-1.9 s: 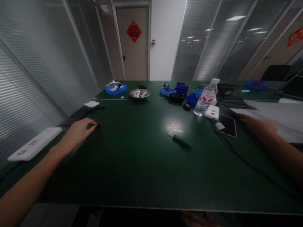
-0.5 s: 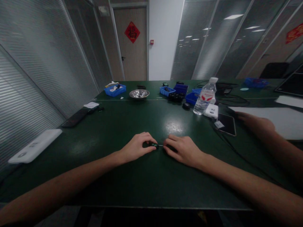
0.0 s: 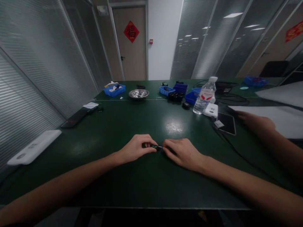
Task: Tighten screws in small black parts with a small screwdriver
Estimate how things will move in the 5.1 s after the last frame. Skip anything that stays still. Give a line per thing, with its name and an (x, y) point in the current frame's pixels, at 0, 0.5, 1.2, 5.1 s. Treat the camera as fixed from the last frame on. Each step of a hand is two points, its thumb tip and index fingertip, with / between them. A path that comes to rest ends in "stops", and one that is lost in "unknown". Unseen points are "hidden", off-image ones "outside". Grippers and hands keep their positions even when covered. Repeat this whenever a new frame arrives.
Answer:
small green-handled screwdriver: (169, 149) (169, 149) (168, 149) (174, 144)
left hand: (157, 151)/(159, 148) (158, 150)/(160, 148) (159, 151)/(163, 148) (98, 216)/(96, 213)
right hand: (165, 150)/(165, 150) (164, 150)/(164, 150) (163, 150)/(162, 150) (207, 217)/(211, 217)

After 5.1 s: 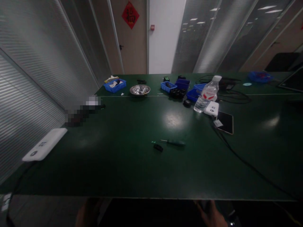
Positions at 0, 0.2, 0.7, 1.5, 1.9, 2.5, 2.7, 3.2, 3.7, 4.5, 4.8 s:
small green-handled screwdriver: (174, 143) (174, 143) (174, 143) (167, 129) stops
small black part: (158, 147) (158, 147) (158, 147) (151, 144) (130, 125) (104, 117) stops

